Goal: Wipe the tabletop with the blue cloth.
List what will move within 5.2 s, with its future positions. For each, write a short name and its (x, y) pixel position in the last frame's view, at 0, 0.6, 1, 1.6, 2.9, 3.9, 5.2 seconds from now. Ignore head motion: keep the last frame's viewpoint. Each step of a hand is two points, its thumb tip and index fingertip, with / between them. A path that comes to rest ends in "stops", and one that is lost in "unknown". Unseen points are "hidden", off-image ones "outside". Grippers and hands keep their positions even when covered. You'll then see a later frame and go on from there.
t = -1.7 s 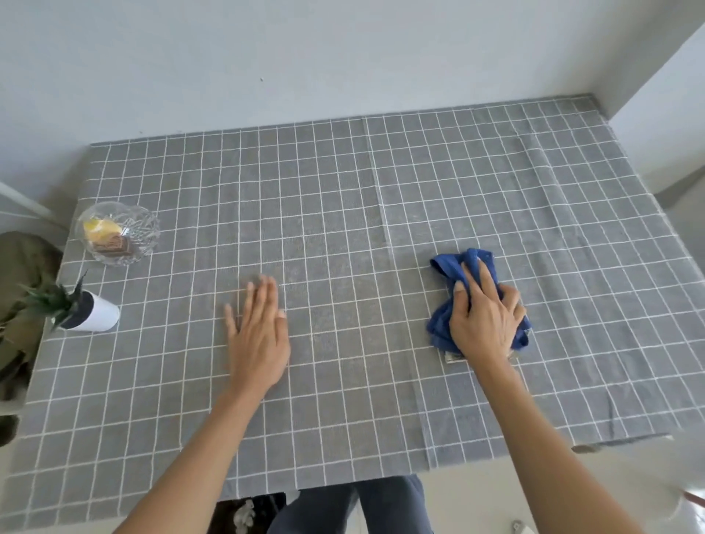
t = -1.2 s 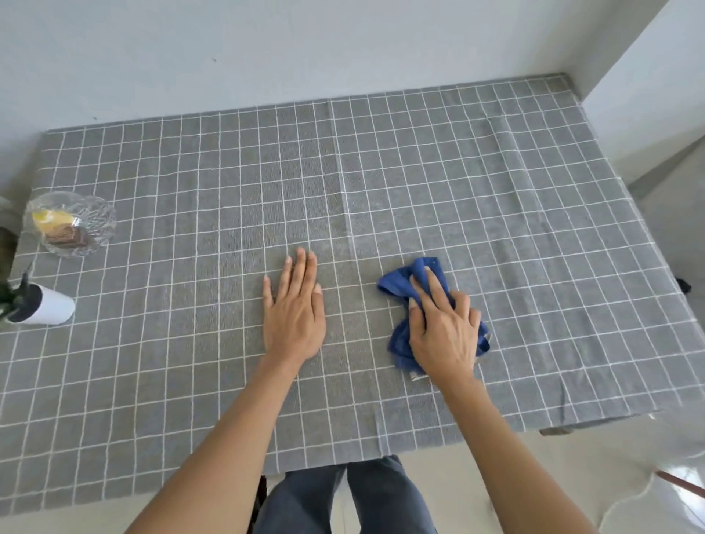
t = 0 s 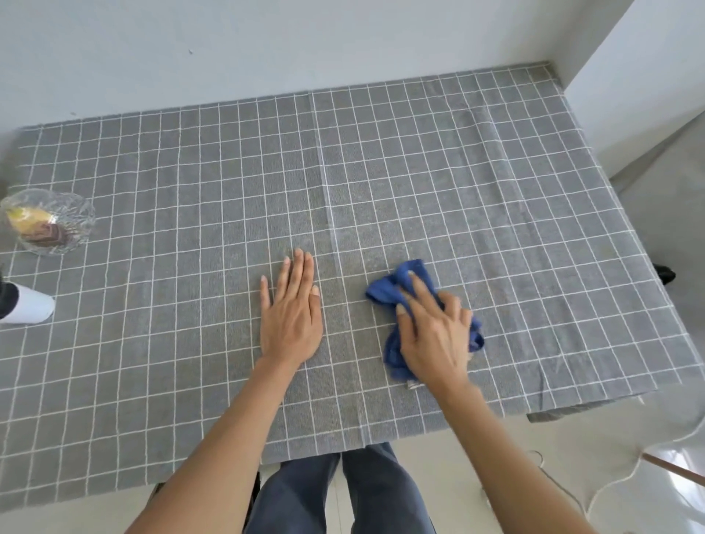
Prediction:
blue cloth: (421, 319) (451, 303) (401, 285) (421, 278) (413, 237) (372, 225) (392, 235)
left hand: (312, 287)/(303, 253) (310, 287)/(302, 252) (299, 260)/(290, 229) (298, 262)/(289, 229) (298, 222)/(287, 192) (296, 222)/(288, 192) (269, 233)/(260, 203)
right hand: (404, 308)/(401, 293) (436, 289)/(439, 274) (388, 273)/(389, 265) (405, 263)/(409, 256) (398, 220)/(402, 213) (357, 211)/(361, 204) (376, 218)/(383, 209)

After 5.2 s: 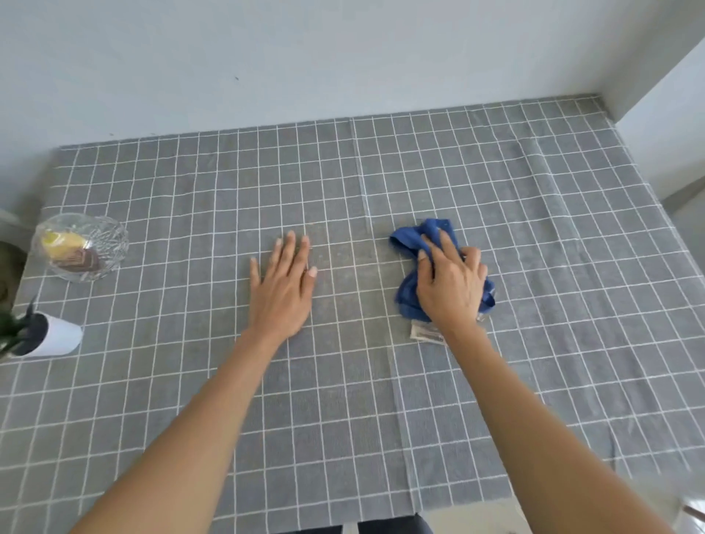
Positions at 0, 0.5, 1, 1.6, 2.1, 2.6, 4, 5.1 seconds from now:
blue cloth: (438, 272) (334, 302) (361, 292) (332, 270) (295, 259) (288, 271) (272, 377) (391, 316)
left hand: (310, 266)/(301, 234) (225, 285)/(217, 253) (226, 285)/(217, 253) (225, 285)/(215, 252) (226, 286)/(215, 253) (226, 286)/(216, 253) (191, 321)/(188, 286) (242, 334)/(235, 296)
right hand: (424, 254)/(428, 243) (322, 290)/(324, 280) (344, 279)/(351, 265) (318, 255)/(326, 241) (276, 245)/(282, 233) (266, 257)/(271, 246) (248, 371)/(250, 352) (373, 304)/(380, 288)

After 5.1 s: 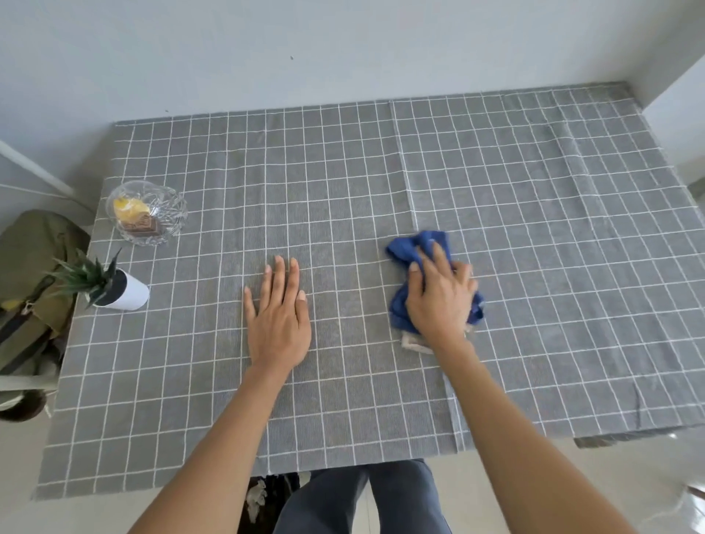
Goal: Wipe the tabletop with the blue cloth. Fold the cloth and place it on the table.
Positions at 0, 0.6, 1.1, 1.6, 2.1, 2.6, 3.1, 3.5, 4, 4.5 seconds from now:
blue cloth: (432, 282) (448, 282) (425, 298) (424, 298) (427, 298) (436, 301) (506, 250) (646, 270) outside (664, 320)
left hand: (297, 293)/(289, 260) (297, 293)/(288, 260) (297, 294)/(288, 261) (387, 272)/(373, 245) (399, 269)/(390, 247) (398, 275)/(394, 271) (458, 237)/(454, 228) (588, 231)/(576, 224) outside/(693, 277) (615, 275)/(606, 265)
right hand: (416, 269)/(420, 257) (431, 267)/(436, 254) (408, 284)/(415, 266) (436, 259)/(431, 245) (429, 261)/(432, 249) (457, 255)/(446, 247) (549, 230)/(541, 227) (685, 227)/(675, 222) outside (676, 269)/(660, 260)

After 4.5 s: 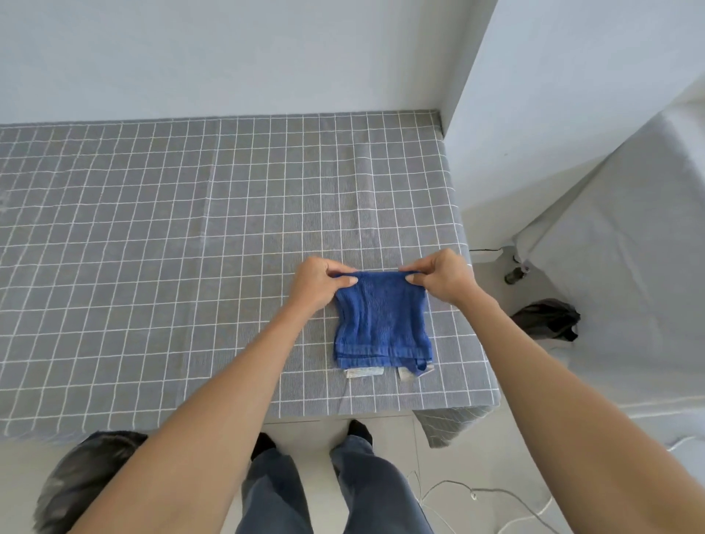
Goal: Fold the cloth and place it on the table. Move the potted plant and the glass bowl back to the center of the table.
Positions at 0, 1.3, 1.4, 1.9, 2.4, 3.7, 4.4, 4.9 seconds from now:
blue cloth: (381, 320) (380, 310) (379, 304) stops
left hand: (356, 279)/(356, 270) (357, 294)/(344, 262) (335, 282)/(321, 251) (229, 262)/(214, 233) outside outside outside outside
right hand: (411, 277)/(403, 268) (401, 290)/(408, 262) (407, 279)/(415, 255) (342, 248)/(356, 220) (66, 248)/(93, 207) outside outside outside

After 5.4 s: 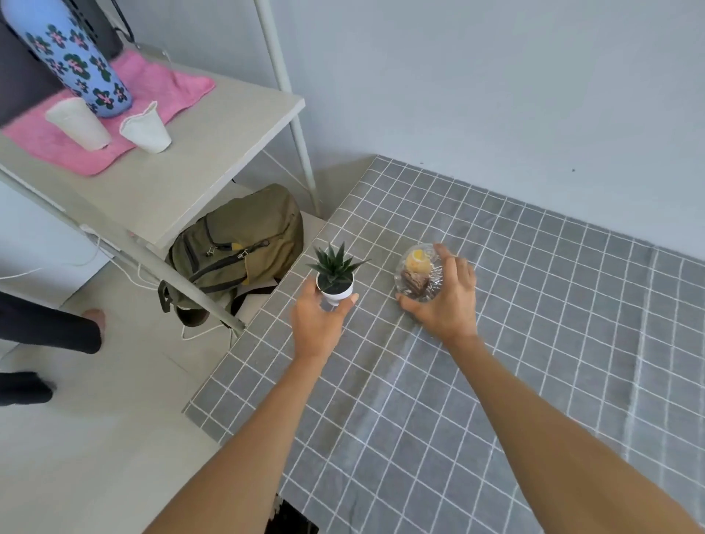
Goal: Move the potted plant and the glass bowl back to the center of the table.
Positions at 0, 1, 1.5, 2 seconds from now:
small plant in white pot: (335, 282) (616, 315) (622, 320) (617, 314)
glass bowl with snacks: (422, 273) (703, 356) (682, 347) (686, 349)
left hand: (358, 297)/(338, 279) (617, 341)/(597, 309) (626, 345)/(598, 313) (621, 340)/(590, 304)
right hand: (399, 297)/(435, 246) (658, 364)/outside (643, 358)/outside (645, 359)/outside

